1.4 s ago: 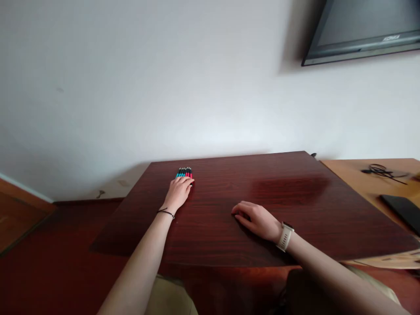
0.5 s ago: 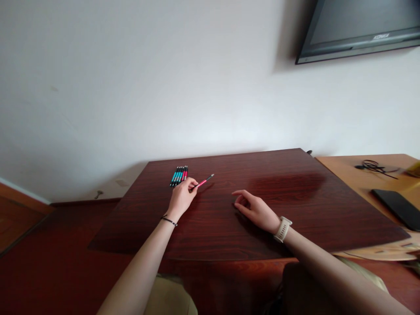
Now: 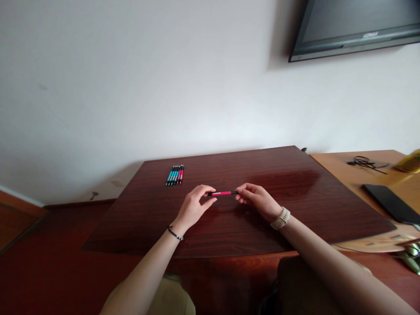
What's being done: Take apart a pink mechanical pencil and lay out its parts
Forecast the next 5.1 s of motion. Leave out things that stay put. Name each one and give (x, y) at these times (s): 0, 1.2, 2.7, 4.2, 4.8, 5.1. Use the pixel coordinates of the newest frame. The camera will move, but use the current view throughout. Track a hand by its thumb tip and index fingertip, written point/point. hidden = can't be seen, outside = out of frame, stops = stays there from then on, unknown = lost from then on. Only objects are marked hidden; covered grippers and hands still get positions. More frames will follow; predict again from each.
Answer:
pink pencil barrel: (221, 193) (217, 192) (209, 188) stops
black pencil grip section: (234, 192) (231, 191) (245, 186) hidden hidden hidden
small white plastic piece: hidden hidden hidden (230, 194) (226, 195) (228, 186)
left hand: (214, 198)/(216, 192) (207, 186)/(207, 202) (205, 186)/(205, 188) (201, 190)/(199, 190) (222, 197)/(221, 199) (209, 190)/(208, 193)
right hand: (237, 190)/(238, 195) (234, 193)/(235, 190) (246, 187)/(245, 184) (231, 192)/(231, 190) (228, 196)/(226, 194) (231, 189)/(228, 187)

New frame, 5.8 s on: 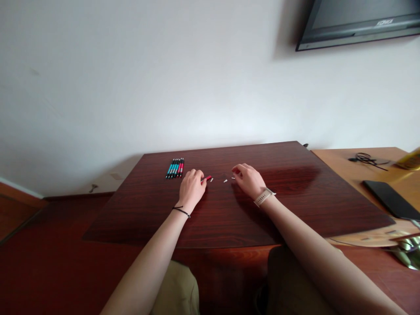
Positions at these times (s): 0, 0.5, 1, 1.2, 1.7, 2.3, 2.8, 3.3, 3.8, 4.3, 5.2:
black pencil grip section: hidden (245, 180) (234, 183) (238, 181) (256, 178) hidden hidden hidden hidden hidden (260, 177)
thin white inner tube: (233, 179) (237, 179) (225, 184) (225, 184) (223, 177) (229, 182) (230, 178) (233, 183) (235, 182) (238, 177) (238, 177)
small metal spring: hidden hidden hidden hidden hidden (234, 177) (239, 171) hidden hidden hidden (245, 176)
left hand: (205, 179)/(204, 180) (199, 181)/(198, 182) (220, 187)/(222, 187) (218, 186)/(218, 189) (215, 183)/(212, 192) (222, 187)/(221, 193) (221, 187)/(219, 192) (230, 193)/(225, 197) (227, 193)/(226, 197) stops
right hand: (236, 174)/(233, 173) (248, 180)/(248, 181) (234, 185)/(231, 185) (238, 183)/(235, 182) (256, 178)/(255, 177) (237, 177)/(231, 175) (241, 174)/(240, 173) (236, 181)/(232, 178) (238, 179)/(236, 178) (243, 177)/(241, 178) (341, 174)/(348, 163)

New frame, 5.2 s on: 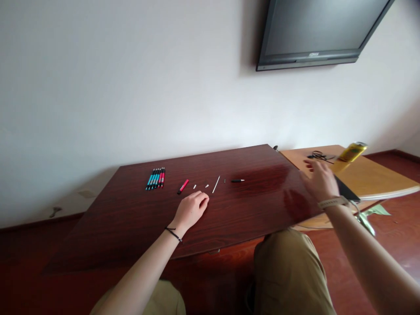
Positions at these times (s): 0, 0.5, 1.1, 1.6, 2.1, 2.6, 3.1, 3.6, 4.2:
black pencil grip section: (238, 180) (238, 180) (238, 180) (233, 180) (210, 191) (209, 195) (207, 194) (207, 196) (213, 190)
black smartphone: (346, 190) (335, 184) (333, 185) stops
left hand: (206, 199)/(208, 203) (206, 198)/(208, 202) (206, 199)/(208, 203) (206, 201)/(209, 205) (210, 198)/(209, 199) (207, 194)/(204, 206) (205, 194)/(204, 197) (204, 191)/(204, 200) (197, 187)/(196, 193)
right hand: (300, 171)/(304, 162) (327, 186)/(345, 187) (309, 170)/(311, 164) (235, 181)/(233, 181) (214, 187)/(215, 187) (213, 194)/(217, 194) (211, 196)/(213, 195) (212, 197)/(213, 196) (217, 192)/(212, 190)

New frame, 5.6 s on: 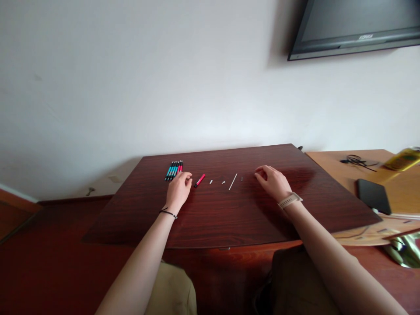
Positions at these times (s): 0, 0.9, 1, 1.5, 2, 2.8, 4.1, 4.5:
black pencil grip section: hidden (261, 179) (261, 179) (261, 179) (261, 179) hidden (240, 179) (237, 182)
small metal pencil tip: (190, 179) (188, 180) (188, 180) (188, 180) (188, 180) (189, 181) (230, 181) (232, 182)
left hand: (191, 180)/(194, 178) (219, 201)/(220, 206) (220, 201)/(220, 206) (220, 200)/(220, 206) (220, 200)/(219, 206) (192, 183)/(192, 178) (229, 182)/(230, 181) (232, 183)/(232, 183)
right hand: (256, 175)/(256, 174) (225, 208)/(228, 210) (225, 208)/(228, 210) (225, 208)/(228, 210) (224, 208)/(227, 210) (253, 178)/(253, 174) (240, 182)/(238, 174) (238, 185)/(237, 182)

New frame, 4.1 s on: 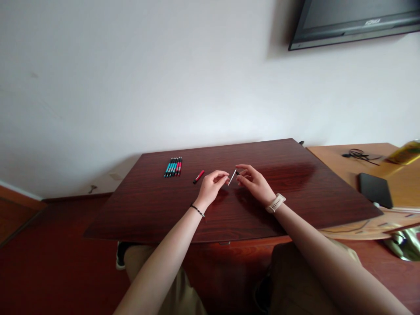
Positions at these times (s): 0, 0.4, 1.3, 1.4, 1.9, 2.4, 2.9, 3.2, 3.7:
black pencil grip section: (239, 174) (235, 177) (235, 176) (235, 176) (234, 177) (235, 176) (234, 179) (234, 180) (261, 170)
right hand: (238, 177)/(237, 170) (237, 180)/(236, 177) (236, 180)/(235, 175) (236, 180)/(235, 177) (237, 177)/(237, 180) (236, 179)/(236, 178) (236, 178)/(237, 185) (235, 181)/(235, 181) (260, 172)/(260, 171)

